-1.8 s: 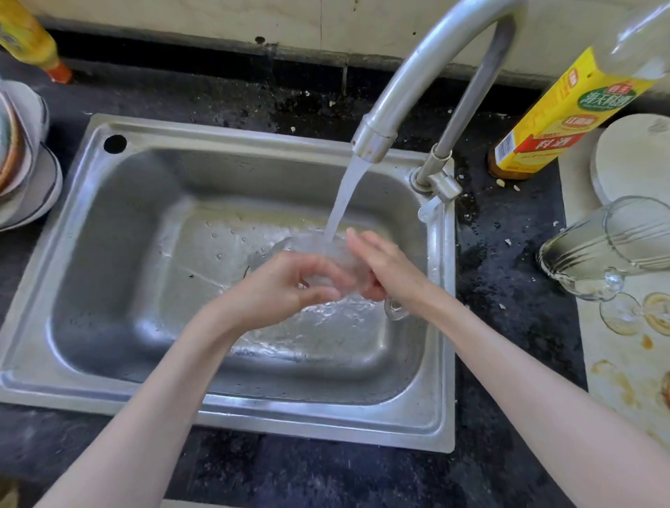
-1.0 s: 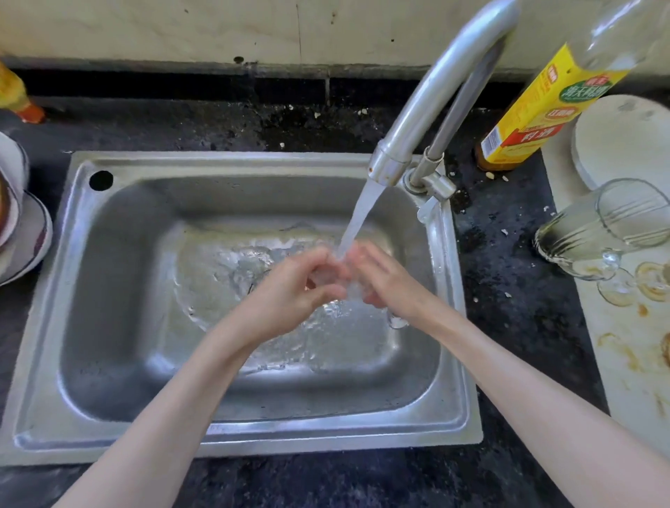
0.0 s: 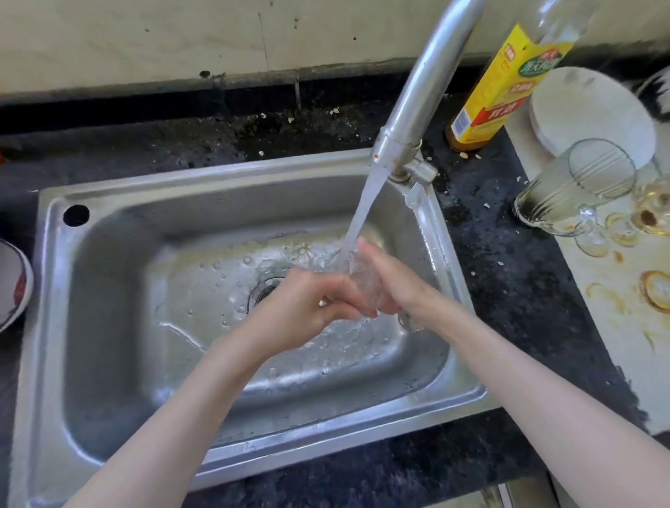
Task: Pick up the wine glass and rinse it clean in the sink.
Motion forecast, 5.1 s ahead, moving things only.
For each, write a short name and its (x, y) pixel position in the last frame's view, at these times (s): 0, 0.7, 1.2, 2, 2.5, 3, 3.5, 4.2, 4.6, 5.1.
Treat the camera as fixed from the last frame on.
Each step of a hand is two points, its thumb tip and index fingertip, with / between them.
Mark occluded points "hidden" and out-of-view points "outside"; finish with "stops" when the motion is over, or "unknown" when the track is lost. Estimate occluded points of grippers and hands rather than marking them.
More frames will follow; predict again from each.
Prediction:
small clear wine glass: (356, 281) (359, 275) (356, 271) (338, 274) (334, 251) (302, 243) (314, 264) (301, 248) (309, 240) (345, 240)
left hand: (358, 314)/(367, 309) (365, 292)/(348, 286) (363, 289)/(358, 284) (341, 276)/(333, 276) (310, 217)/(321, 234) (259, 219)/(274, 235) (285, 258)/(292, 273) (268, 238)/(282, 249) (304, 232)/(283, 243) (372, 265)/(344, 194)
right hand: (355, 231)/(348, 302) (361, 239)/(337, 271) (357, 249)/(344, 251) (342, 242)/(315, 278) (350, 228)/(320, 281) (342, 248)/(334, 255) (336, 250)/(325, 244) (358, 226)/(346, 233) (367, 259)/(350, 272) (404, 224)/(388, 226)

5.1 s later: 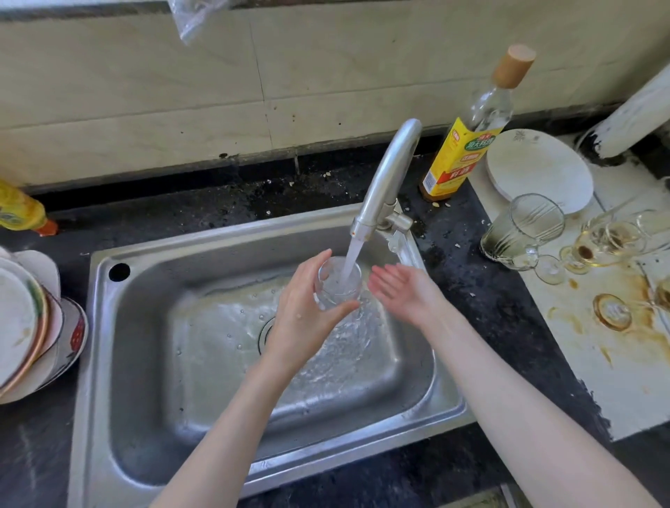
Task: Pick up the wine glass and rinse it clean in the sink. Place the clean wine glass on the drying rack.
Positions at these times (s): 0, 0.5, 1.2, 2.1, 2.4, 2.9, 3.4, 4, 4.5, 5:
small clear wine glass: (338, 285) (344, 289) (355, 269) (362, 284) (377, 295) (437, 299) (653, 493) hidden hidden hidden
left hand: (360, 303)/(335, 249) (364, 307)/(343, 258) (377, 291)/(357, 237) (388, 303)/(351, 257) (387, 320)/(355, 283) (418, 366)/(383, 306) outside/(551, 426) unknown
right hand: (388, 265)/(375, 267) (387, 255)/(381, 252) (426, 206)/(404, 207) (382, 275)/(382, 282) (407, 245)/(409, 254) (447, 273)/(432, 272) outside/(666, 467) unknown

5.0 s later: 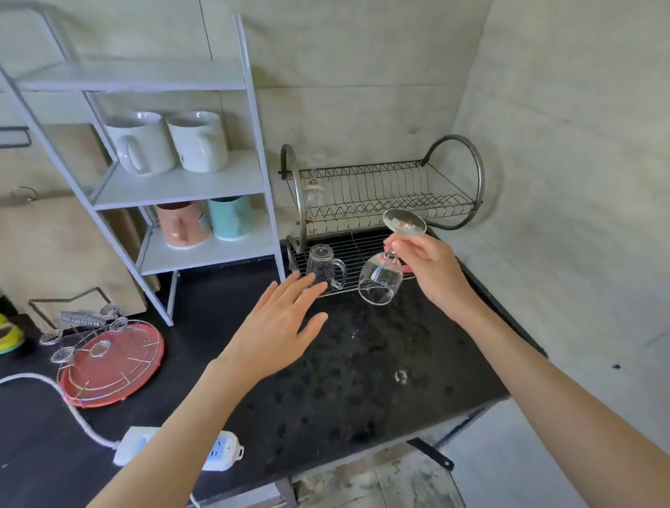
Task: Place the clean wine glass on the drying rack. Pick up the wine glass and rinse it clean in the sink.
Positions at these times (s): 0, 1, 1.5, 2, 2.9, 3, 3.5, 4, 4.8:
small clear wine glass: (387, 264) (342, 180) (341, 181) (346, 178) hidden hidden hidden hidden hidden
left hand: (325, 314)/(325, 278) (350, 235)/(345, 215) (351, 236)/(345, 214) (363, 228)/(354, 199) outside outside unknown
right hand: (393, 241)/(382, 244) (340, 165)/(336, 169) (339, 169)/(335, 175) (353, 182)/(353, 171) outside outside unknown

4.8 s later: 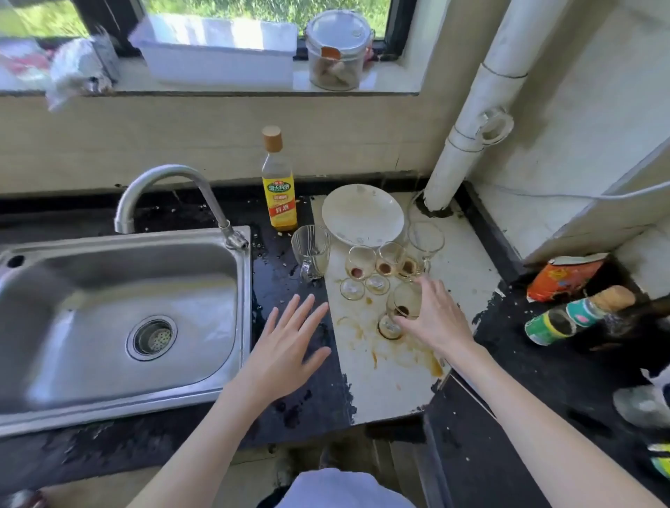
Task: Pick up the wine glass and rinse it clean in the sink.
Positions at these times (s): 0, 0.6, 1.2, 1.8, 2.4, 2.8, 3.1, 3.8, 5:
tall clear wine glass: (403, 308) (222, 316) (170, 300) (176, 309) (179, 322) (183, 337) (178, 333) (188, 314) (182, 310)
left hand: (333, 342)/(327, 295) (230, 319)/(209, 282) (155, 282)/(146, 274) (164, 295)/(154, 287) (162, 299)/(165, 302) (157, 308)/(169, 329) (161, 307)/(169, 324) (166, 291)/(162, 282) (158, 275)/(157, 290)
right hand: (391, 313)/(416, 273) (197, 303)/(212, 260) (215, 241)/(231, 227) (210, 271)/(222, 247) (195, 281)/(202, 271) (167, 311)/(170, 319) (158, 306)/(163, 322) (187, 282)/(158, 312) (169, 289)/(173, 299)

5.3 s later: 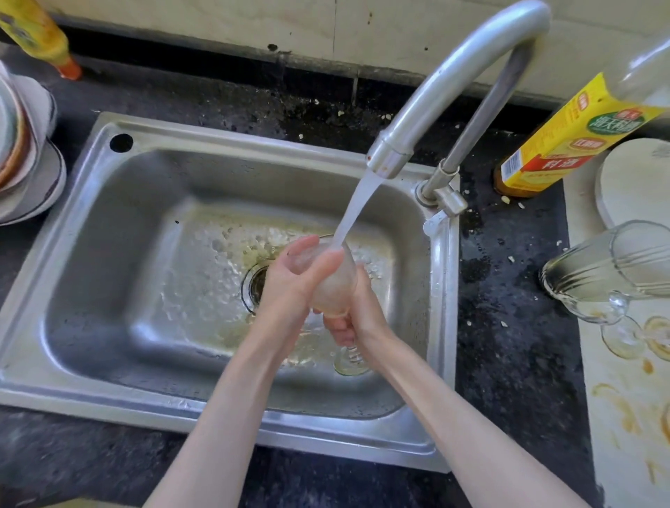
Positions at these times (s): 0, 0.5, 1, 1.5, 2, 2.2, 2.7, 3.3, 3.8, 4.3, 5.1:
tall clear wine glass: (333, 291) (332, 290) (328, 295) (330, 287) (324, 305) (325, 314) (342, 297) (335, 283) (349, 286) stops
left hand: (344, 252)/(325, 239) (341, 254)/(325, 237) (342, 262)/(324, 250) (356, 301)/(326, 241) (306, 267)/(318, 279) (306, 291)/(318, 300) (320, 278)/(322, 276) (334, 326)/(364, 306) (338, 322)/(359, 310) (348, 319)/(352, 315) (351, 323)/(353, 316)
right hand: (356, 255)/(319, 305) (355, 254)/(315, 308) (353, 260)/(313, 311) (365, 267)/(313, 278) (331, 278)/(315, 307) (331, 293)/(325, 319) (368, 263)/(334, 298) (340, 233)/(320, 262) (360, 237)/(331, 280) (360, 238)/(332, 279) (366, 240)/(328, 284)

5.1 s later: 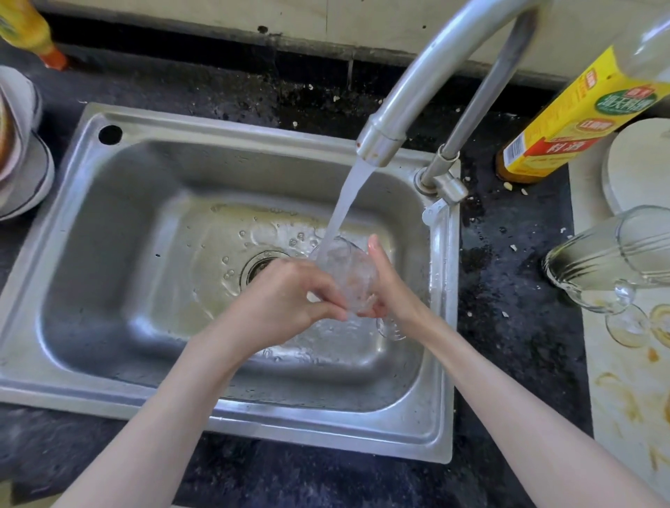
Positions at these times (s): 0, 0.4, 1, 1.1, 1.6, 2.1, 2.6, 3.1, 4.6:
tall clear wine glass: (349, 279) (346, 281) (336, 277) (335, 276) (337, 280) (333, 279) (339, 279) (334, 284) (345, 284)
left hand: (347, 316)/(350, 309) (350, 321)/(358, 312) (337, 308)/(336, 307) (344, 305)/(339, 299) (341, 305)/(344, 294) (331, 303)/(344, 291) (343, 311)/(354, 302) (339, 332)/(362, 319) (334, 324)/(333, 308)
right hand: (362, 230)/(325, 276) (362, 239)/(319, 270) (344, 252)/(324, 279) (341, 261)/(328, 261) (347, 260)/(333, 282) (338, 257)/(331, 265) (342, 242)/(315, 264) (341, 243)/(308, 264) (356, 234)/(332, 295)

